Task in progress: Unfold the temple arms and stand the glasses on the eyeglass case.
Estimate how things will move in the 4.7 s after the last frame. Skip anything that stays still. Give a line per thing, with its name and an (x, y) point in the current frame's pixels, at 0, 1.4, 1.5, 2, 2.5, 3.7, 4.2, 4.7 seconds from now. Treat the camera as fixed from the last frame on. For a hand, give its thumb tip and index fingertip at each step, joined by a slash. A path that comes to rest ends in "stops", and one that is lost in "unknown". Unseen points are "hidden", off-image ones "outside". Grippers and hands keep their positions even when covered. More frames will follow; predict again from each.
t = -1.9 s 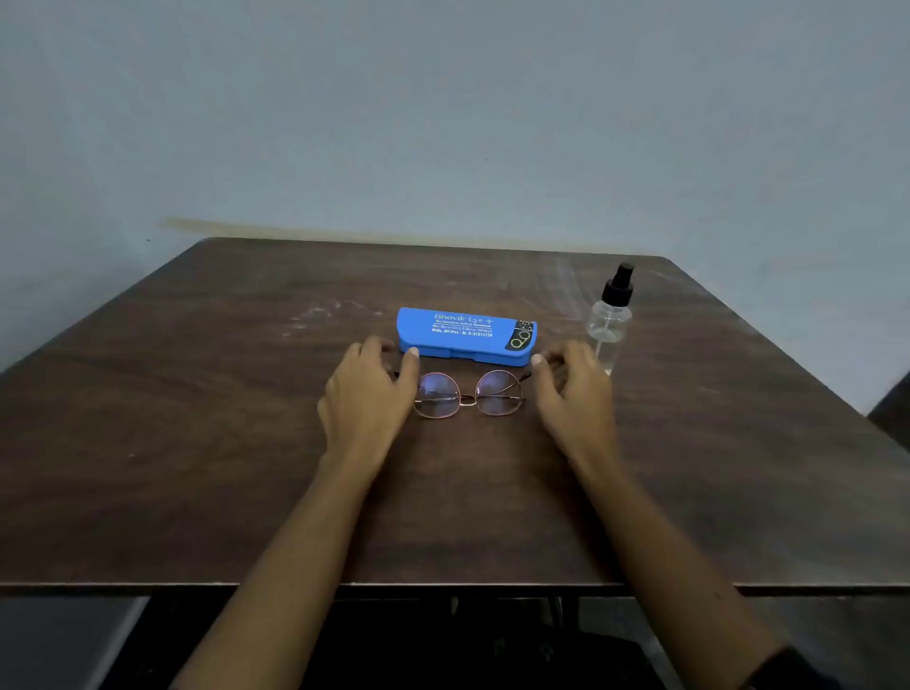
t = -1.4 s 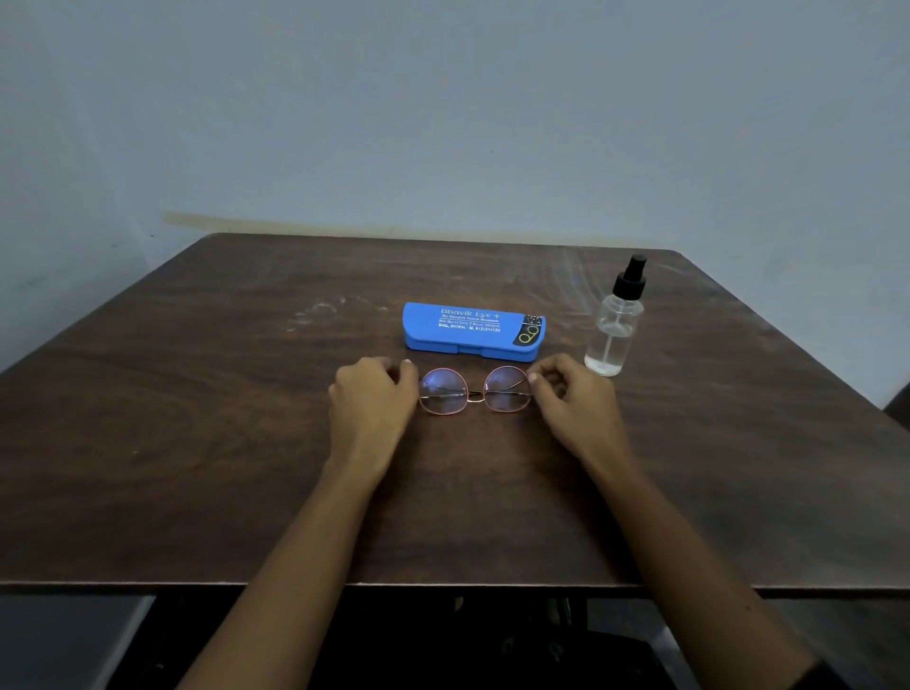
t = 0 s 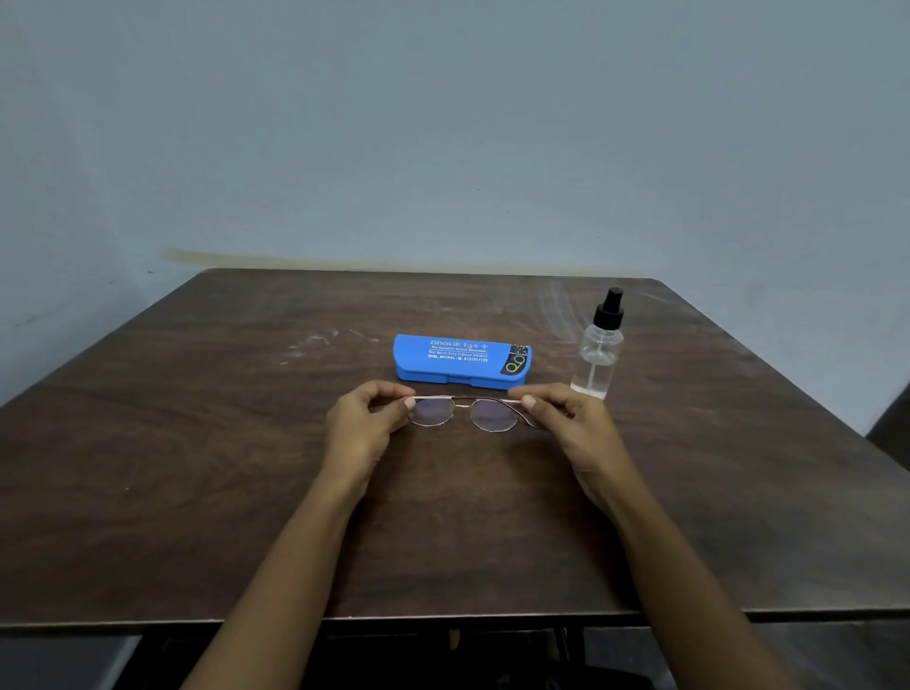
right hand: (521, 403)/(508, 393) (514, 424)/(509, 409) (515, 423)/(511, 408) (527, 408)/(511, 394) (533, 406)/(515, 401) (548, 396)/(533, 387) (541, 396)/(530, 390) (540, 395)/(529, 388)

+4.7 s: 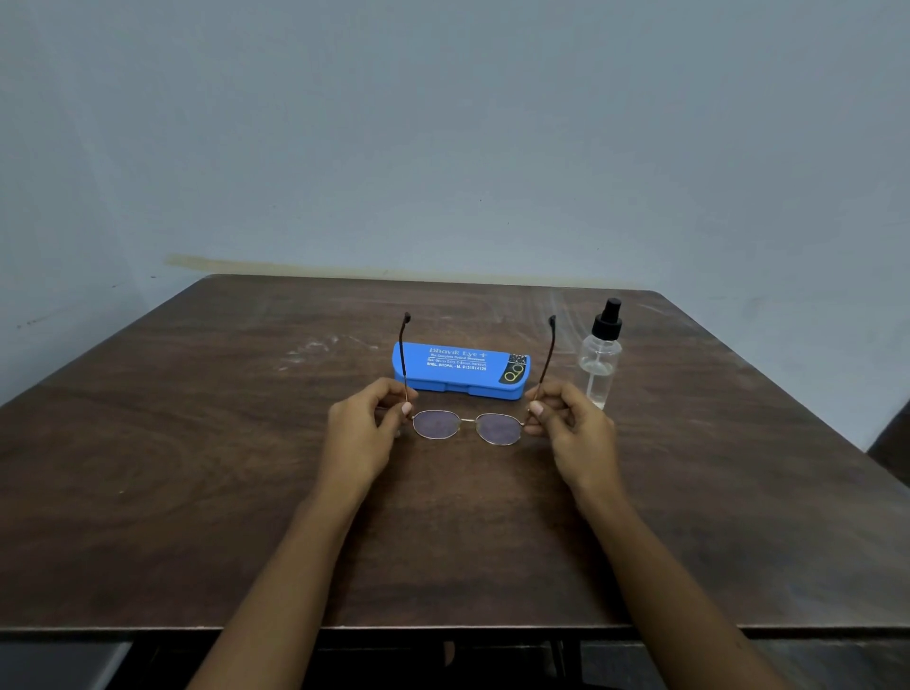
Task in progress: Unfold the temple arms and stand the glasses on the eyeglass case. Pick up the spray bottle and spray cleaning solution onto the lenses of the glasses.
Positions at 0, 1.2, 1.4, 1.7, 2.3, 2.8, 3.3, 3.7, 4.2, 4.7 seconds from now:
wire-rimmed eyeglasses: (468, 421) (469, 418) (471, 415) (472, 411) (464, 399) (441, 385) (452, 381) stops
clear spray bottle with black nozzle: (600, 359) (600, 359) (593, 350) (608, 368) (510, 440) (478, 429) (500, 424) (530, 420) (535, 419) (537, 412)
left hand: (402, 404)/(415, 395) (403, 402)/(413, 400) (404, 400)/(414, 398) (406, 396)/(415, 396) (400, 386)/(406, 382) (394, 378)/(402, 371) (386, 374)/(394, 369) stops
right hand: (538, 404)/(527, 397) (550, 365)/(614, 283) (576, 362)/(610, 283) (582, 361)/(643, 299) (472, 422)/(466, 355) (448, 417)/(439, 363) (479, 411)/(470, 344) (496, 400)/(499, 345) (501, 404)/(500, 341) (496, 394)/(499, 353)

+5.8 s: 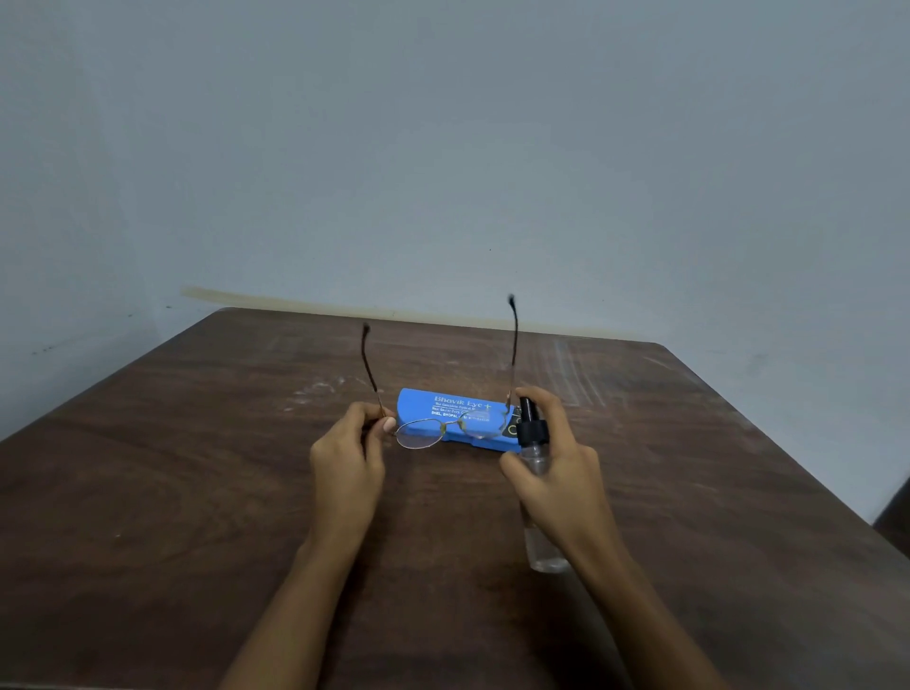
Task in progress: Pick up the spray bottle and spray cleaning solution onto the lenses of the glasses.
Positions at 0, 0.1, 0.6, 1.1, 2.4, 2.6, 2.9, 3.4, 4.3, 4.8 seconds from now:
wire-rimmed eyeglasses: (452, 425) (449, 412) (428, 390) (422, 392) (439, 407) stops
clear spray bottle with black nozzle: (539, 478) (535, 478) (480, 475) (459, 472) (521, 461) stops
left hand: (382, 418)/(388, 418) (377, 417)/(386, 419) (372, 417)/(378, 419) (368, 428)/(377, 422) (376, 439)/(389, 432) stops
right hand: (507, 459)/(506, 395) (504, 458)/(501, 396) (449, 453)/(452, 389) (432, 456)/(426, 398) (494, 439)/(501, 385) (491, 441)/(496, 377) (492, 441)/(499, 389) stops

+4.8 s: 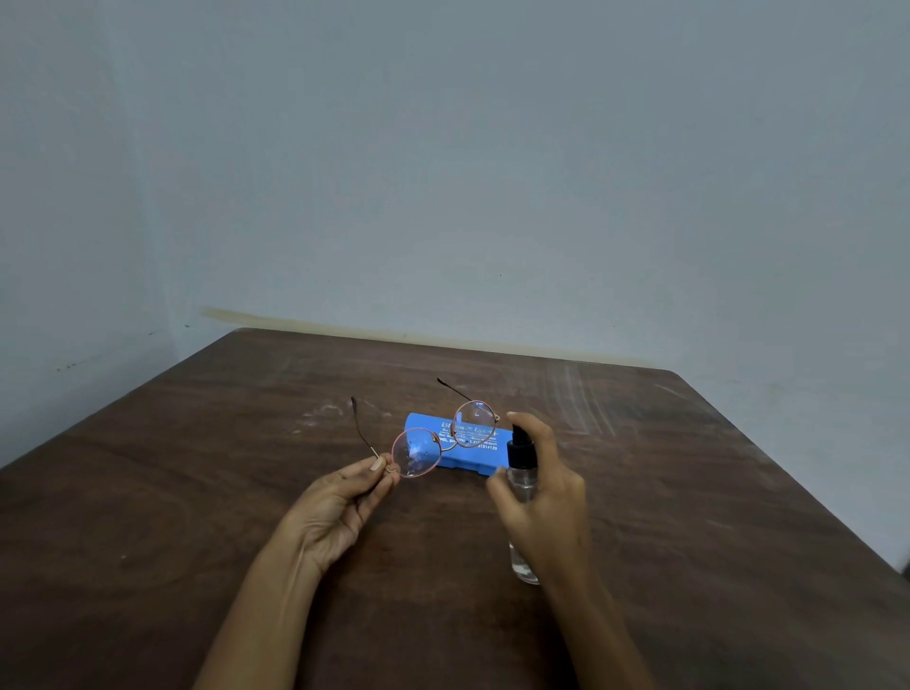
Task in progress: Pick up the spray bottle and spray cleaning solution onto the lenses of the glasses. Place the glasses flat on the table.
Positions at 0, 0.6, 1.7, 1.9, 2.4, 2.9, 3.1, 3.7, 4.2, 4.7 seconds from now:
wire-rimmed eyeglasses: (446, 438) (446, 438) (445, 439) (448, 442) (473, 468) (478, 470) (477, 471) (477, 478) (475, 485) (475, 473)
clear spray bottle with black nozzle: (523, 498) (525, 496) (525, 496) (536, 490) (612, 453) (613, 453) (617, 454) stops
left hand: (382, 469)/(393, 459) (383, 471)/(397, 462) (380, 469)/(393, 459) (385, 471)/(400, 464) (408, 470)/(422, 463) (412, 466)/(429, 457) (412, 466)/(429, 453) (410, 468)/(426, 453) (403, 475)/(419, 461) (405, 482)/(417, 461)
right hand: (499, 477)/(503, 418) (497, 477)/(503, 417) (500, 477)/(509, 411) (509, 460)/(534, 400) (589, 433)/(632, 379) (589, 436)/(630, 377) (591, 439)/(643, 385) (550, 452)/(546, 431) (538, 483)/(539, 475) (541, 490)/(534, 481)

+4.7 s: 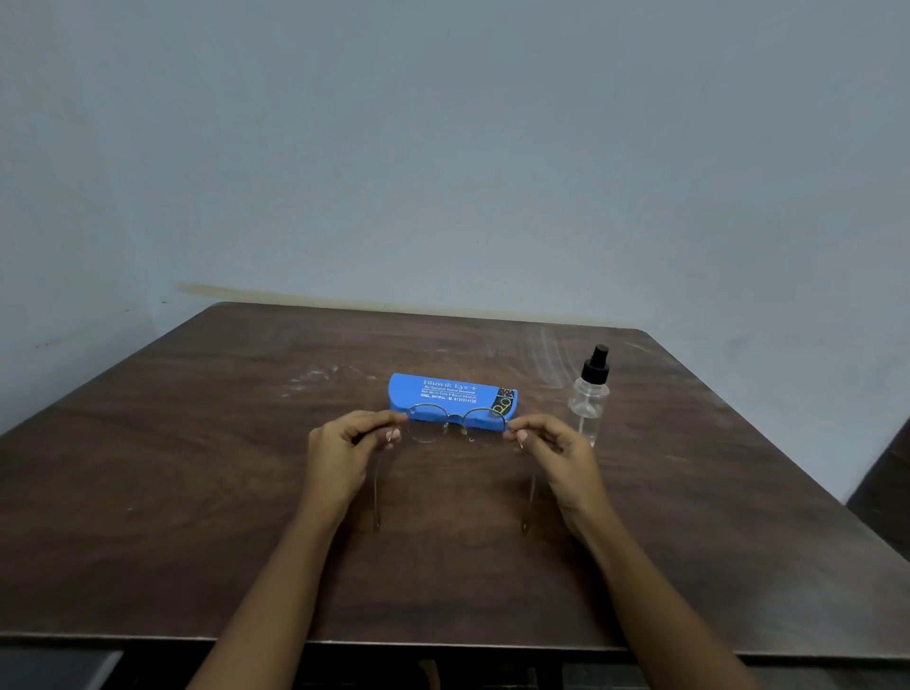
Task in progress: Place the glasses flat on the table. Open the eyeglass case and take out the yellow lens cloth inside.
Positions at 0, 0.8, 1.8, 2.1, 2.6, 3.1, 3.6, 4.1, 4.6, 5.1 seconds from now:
blue eyeglass case: (454, 401) (454, 401) (454, 401) (454, 401) (450, 395) (446, 389) stops
left hand: (392, 432)/(402, 413) (391, 437)/(405, 423) (365, 414)/(382, 406) (377, 399)/(375, 368) (406, 412)/(395, 366) (414, 405)/(397, 363) (418, 397)/(392, 352) stops
right hand: (517, 434)/(509, 425) (510, 450)/(509, 436) (527, 439)/(517, 431) (528, 428)/(514, 392) (503, 416)/(500, 379) (468, 402)/(467, 372) (457, 403)/(451, 374) stops

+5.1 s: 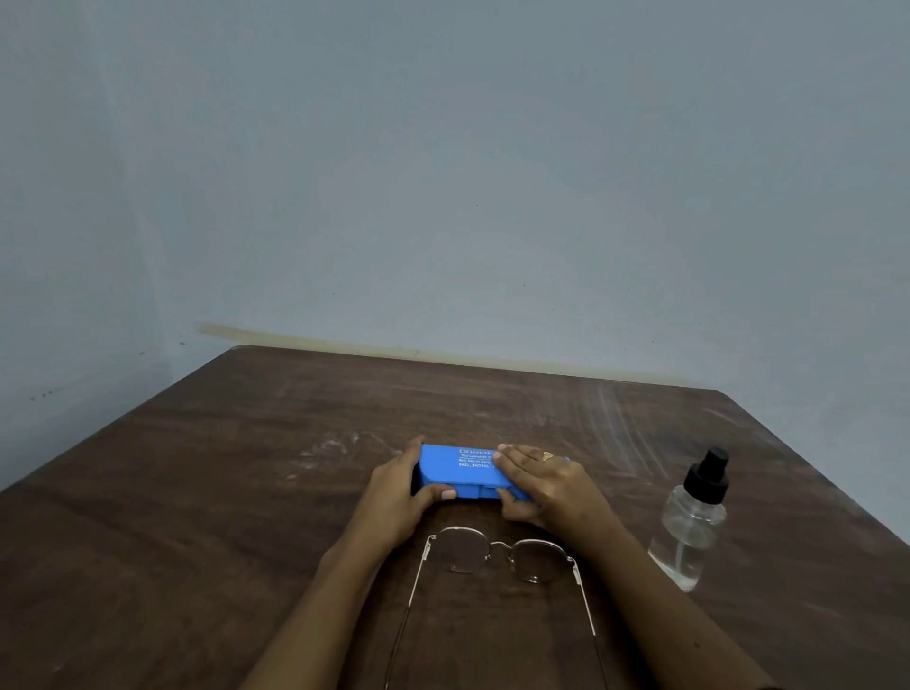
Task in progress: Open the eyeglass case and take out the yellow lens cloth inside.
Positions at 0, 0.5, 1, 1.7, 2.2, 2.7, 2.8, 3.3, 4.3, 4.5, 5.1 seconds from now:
yellow lens cloth: hidden hidden (488, 482) (488, 482) (488, 482) (488, 482) (488, 482) (487, 483) (500, 476) (513, 470) (531, 449)
left hand: (452, 481)/(422, 424) (452, 483)/(424, 425) (444, 501)/(422, 426) (443, 499)/(422, 432) (447, 498)/(421, 431) (456, 490)/(432, 433) (456, 481)/(429, 431) (451, 482)/(419, 427) (452, 482)/(418, 428) (453, 482)/(417, 428) (436, 460)/(408, 439)
right hand: (507, 498)/(501, 462) (506, 497)/(500, 461) (515, 459)/(516, 436) (559, 419)/(554, 421) (555, 432)/(555, 420) (556, 462)/(578, 456) (551, 469)/(560, 469) (547, 468)/(544, 462) (545, 456)/(546, 456) (549, 446)/(551, 450) (565, 428)/(563, 419)

